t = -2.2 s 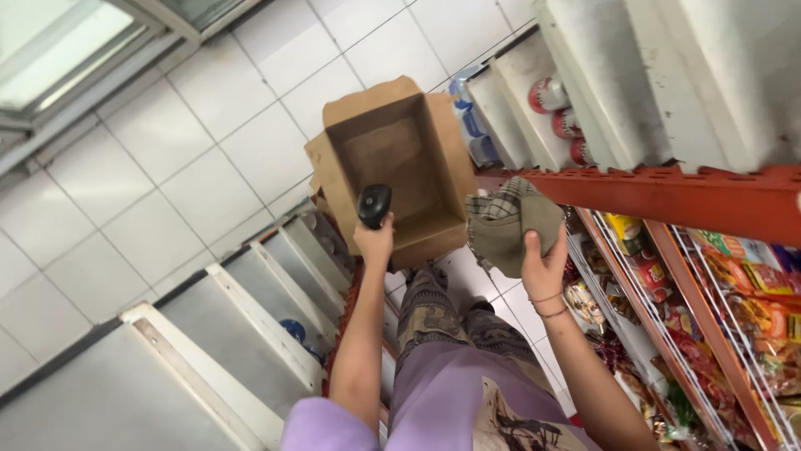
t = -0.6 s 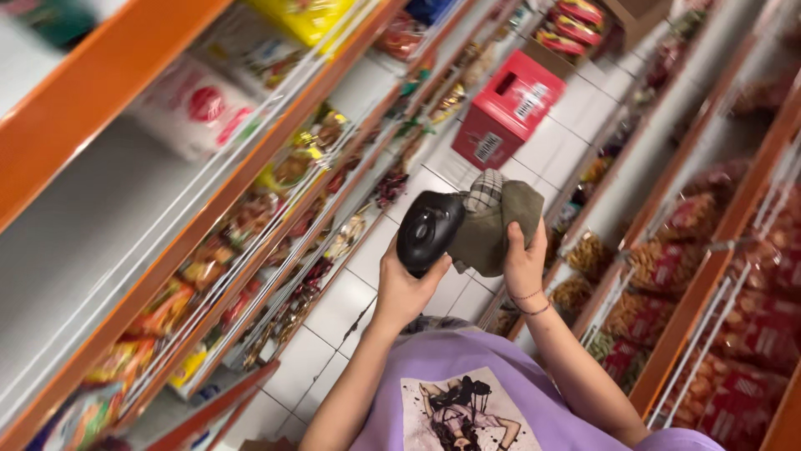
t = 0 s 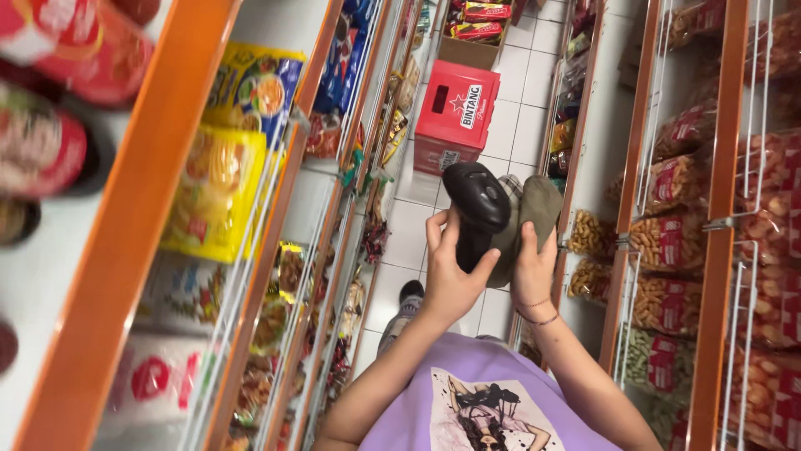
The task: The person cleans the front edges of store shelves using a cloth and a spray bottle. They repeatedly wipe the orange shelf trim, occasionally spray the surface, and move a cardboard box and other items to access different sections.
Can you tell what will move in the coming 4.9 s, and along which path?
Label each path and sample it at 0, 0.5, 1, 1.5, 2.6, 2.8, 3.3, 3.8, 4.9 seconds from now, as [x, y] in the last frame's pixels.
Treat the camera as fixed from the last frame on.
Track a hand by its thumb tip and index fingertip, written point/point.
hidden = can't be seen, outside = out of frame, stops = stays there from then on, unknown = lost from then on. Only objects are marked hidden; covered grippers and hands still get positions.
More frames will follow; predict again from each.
black barcode scanner: [476, 210] [487, 165] [460, 169] [439, 181] [506, 196] [558, 187] [709, 92] outside outside
olive green cloth: [532, 219] [482, 145] [449, 127] [418, 134] [549, 191] [670, 191] outside outside outside
plaid cloth: [509, 190] [431, 182] [425, 193] [413, 209] [471, 210] [513, 203] [637, 119] outside outside
green spray bottle: hidden hidden [347, 158] [339, 178] [430, 203] [466, 200] [553, 106] outside outside
left hand: [494, 254]/[459, 198] [463, 210]/[468, 173] [390, 202]/[385, 198] [329, 183]/[342, 187] [417, 218]/[406, 222] [457, 201]/[445, 192] [527, 115]/[512, 113] outside outside
right hand: [529, 224]/[533, 204] [476, 190]/[488, 169] [452, 190]/[473, 168] [437, 200]/[458, 175] [496, 214]/[529, 186] [541, 207]/[583, 178] [675, 122]/[738, 86] outside outside

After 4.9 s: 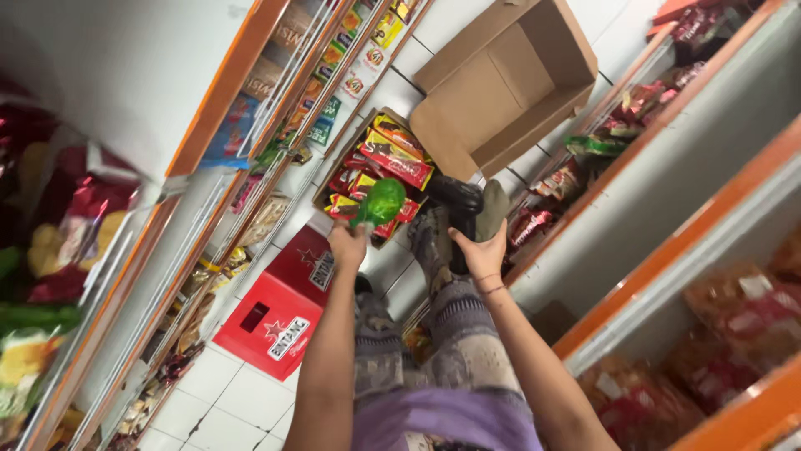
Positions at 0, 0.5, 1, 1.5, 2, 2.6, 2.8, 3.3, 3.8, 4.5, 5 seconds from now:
black barcode scanner: [458, 210] [456, 193] [438, 197] [424, 190] [407, 188] [417, 192] stops
olive green cloth: [489, 213] [482, 200] [455, 205] [432, 202] [455, 252] stops
plaid cloth: [432, 238] [443, 219] hidden hidden hidden hidden hidden hidden hidden hidden hidden
green spray bottle: [380, 204] [400, 189] [401, 194] [394, 186] [385, 200] stops
empty cardboard box with red sides: [503, 88] [503, 88] [503, 88] [503, 88] [479, 122] [502, 95] [497, 89] [299, 208] outside outside outside
left hand: [362, 224]/[350, 226] [364, 214]/[363, 219] [382, 226]/[374, 213] [402, 218]/[401, 196] [411, 217]/[419, 195] [445, 194]/[435, 172] [468, 151]/[460, 140] [368, 233]/[370, 226] [276, 449]/[273, 419] outside outside
right hand: [451, 228]/[484, 210] [453, 210]/[478, 195] [434, 208]/[443, 202] [421, 209]/[444, 195] [446, 202]/[445, 206] [492, 178]/[498, 177] [508, 169]/[515, 161] [464, 340]/[439, 335] [470, 212]/[491, 155] [423, 340]/[409, 332] [334, 422]/[330, 415]

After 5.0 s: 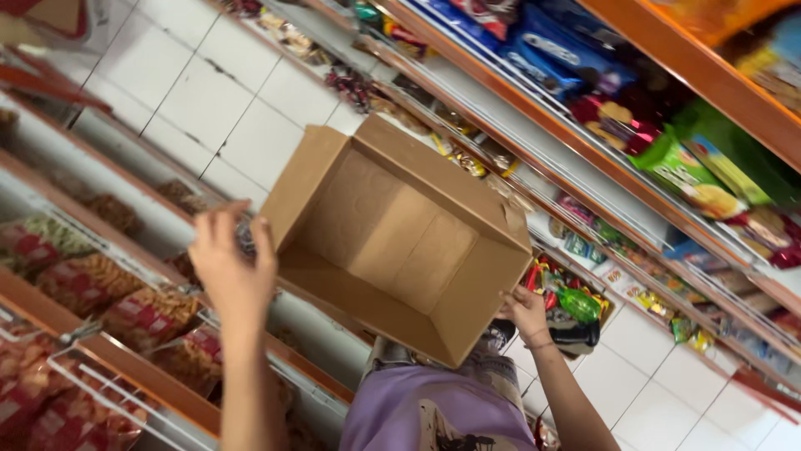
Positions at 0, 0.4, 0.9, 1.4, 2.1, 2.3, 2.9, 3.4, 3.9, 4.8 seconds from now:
empty cardboard box with red sides: [394, 241] [329, 158] [281, 118] [256, 140] stops
cardboard box of snack packs: [566, 304] [566, 304] [566, 304] [566, 304] [566, 304] [566, 304] [513, 302] [516, 304] [544, 352] [602, 407]
left hand: [259, 223]/[245, 206] [286, 224]/[276, 217] [289, 231]/[281, 223] [383, 236]/[380, 221] [504, 325]/[510, 318] [492, 309]/[495, 301] [492, 271]/[484, 256] [484, 272]/[486, 258] [510, 321]/[514, 303] [548, 389]/[555, 386]
right hand: [503, 293]/[499, 283] [414, 200]/[413, 201] [359, 178]/[366, 168] [459, 250]/[465, 236] [535, 395]/[542, 391] [528, 396]/[534, 395] [500, 357]/[503, 356] [505, 359]/[507, 358] [512, 402]/[513, 401] [528, 423]/[530, 420]

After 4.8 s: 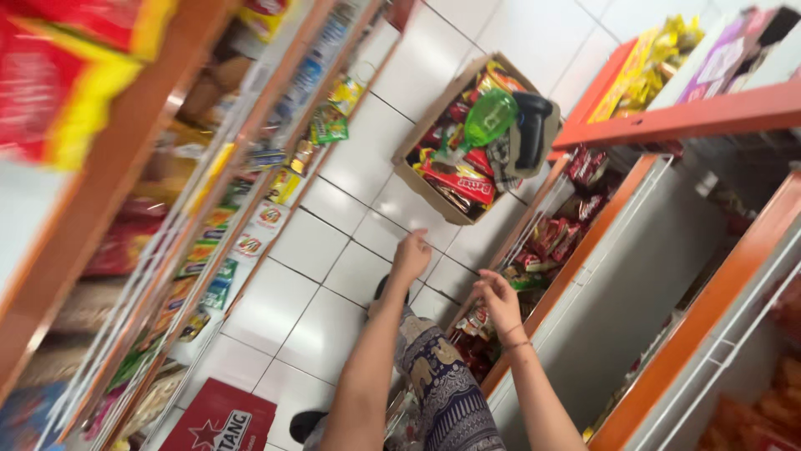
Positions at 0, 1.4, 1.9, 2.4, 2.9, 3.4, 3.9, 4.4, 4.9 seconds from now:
cardboard box of snack packs: [476, 140] [476, 140] [476, 140] [476, 140] [476, 140] [476, 140] [476, 140] [460, 145] [456, 144]
red Bintang box: [223, 420] [223, 420] outside [264, 415] [320, 362] [319, 355] [267, 362] stops
left hand: [428, 245]/[425, 228] outside outside [223, 449]/outside [237, 413]/[176, 434] [272, 370]/[237, 360] [225, 249]/[203, 197] [384, 184]/[386, 156] [422, 180]/[424, 177]
right hand: [483, 283]/[480, 272] outside outside outside [300, 370]/[282, 365] [273, 337]/[256, 331] [377, 204]/[369, 188] [460, 212]/[467, 199] [461, 217]/[474, 203]

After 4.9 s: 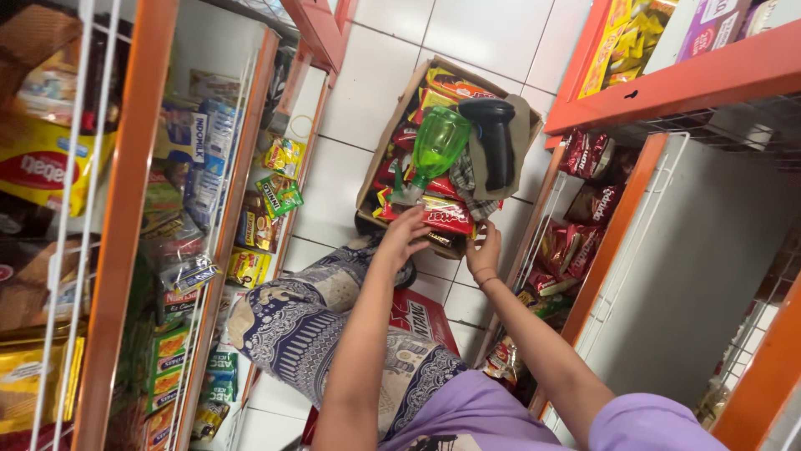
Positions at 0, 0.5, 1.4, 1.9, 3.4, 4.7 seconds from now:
green spray bottle: [437, 145] [434, 145] [135, 300] [68, 213] outside [137, 429]
cardboard box of snack packs: [448, 158] [450, 165] [438, 175] stops
left hand: [418, 215]/[421, 207] [403, 181]/[410, 188] [45, 426]/outside outside outside [49, 427]/[27, 405]
right hand: [469, 237]/[480, 219] [471, 242]/[489, 219] [233, 315]/[217, 182] [117, 260]/[130, 107] outside [180, 429]/[165, 359]

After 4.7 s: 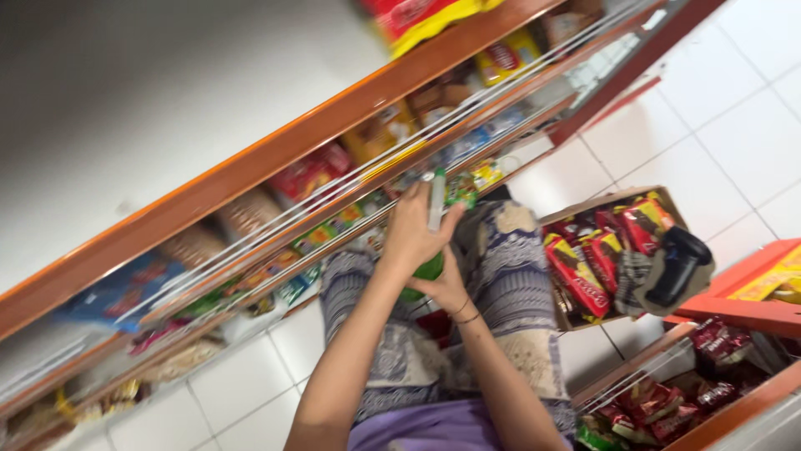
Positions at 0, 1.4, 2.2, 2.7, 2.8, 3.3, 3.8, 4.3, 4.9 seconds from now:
black barcode scanner: [678, 264] [678, 264] [646, 280] [642, 271] [640, 270] [611, 273] [601, 234] stops
olive green cloth: [670, 283] [670, 283] [670, 283] [670, 283] [670, 283] [657, 269] [672, 284] [631, 275] [405, 297]
green spray bottle: [427, 251] [578, 198] [601, 267] [612, 245] [600, 248] [579, 227] stops
left hand: [462, 205]/[437, 189] [606, 181]/[599, 151] [605, 265]/[583, 254] [599, 259]/[607, 215] [584, 265]/[599, 224] [585, 287]/[622, 271] [613, 273]/[622, 255] [588, 278]/[597, 236] [380, 289]/[373, 246]
right hand: [405, 278]/[425, 233] [506, 235]/[552, 190] [604, 306]/[649, 309] [619, 289]/[636, 298] [618, 289]/[633, 298] [599, 294]/[619, 286] [669, 302]/[697, 301] [631, 295]/[641, 262] [458, 274]/[448, 235]

